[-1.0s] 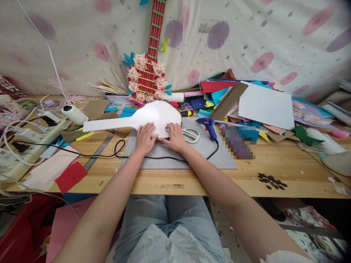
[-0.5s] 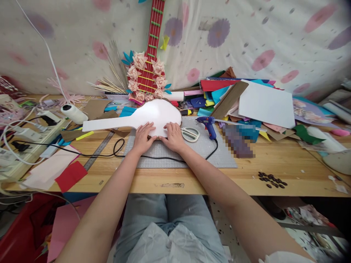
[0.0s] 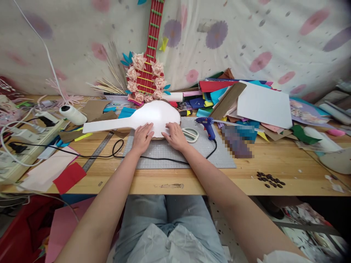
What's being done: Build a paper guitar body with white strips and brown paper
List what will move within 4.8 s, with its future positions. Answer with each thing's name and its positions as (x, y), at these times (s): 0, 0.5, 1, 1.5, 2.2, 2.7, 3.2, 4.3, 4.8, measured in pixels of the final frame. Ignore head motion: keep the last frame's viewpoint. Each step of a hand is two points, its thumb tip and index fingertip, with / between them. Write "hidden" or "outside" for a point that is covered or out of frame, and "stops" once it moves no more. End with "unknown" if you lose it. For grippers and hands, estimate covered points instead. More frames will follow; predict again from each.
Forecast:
blue hot glue gun: (207, 124) (207, 124) (207, 124) (207, 124) (207, 124) (207, 124) (207, 124) (172, 116) (170, 117)
left hand: (153, 132)/(154, 124) (155, 135)/(156, 125) (160, 140)/(155, 123) (159, 138)/(156, 124) (157, 137)/(156, 123) (157, 133)/(152, 120) (160, 136)/(152, 121) (162, 136)/(145, 120) (163, 136)/(145, 121)
right hand: (161, 133)/(164, 128) (163, 137)/(164, 129) (161, 140)/(164, 129) (162, 137)/(163, 131) (161, 136)/(163, 131) (167, 131)/(167, 129) (207, 131)/(213, 134) (171, 122)/(176, 123) (167, 124)/(174, 124)

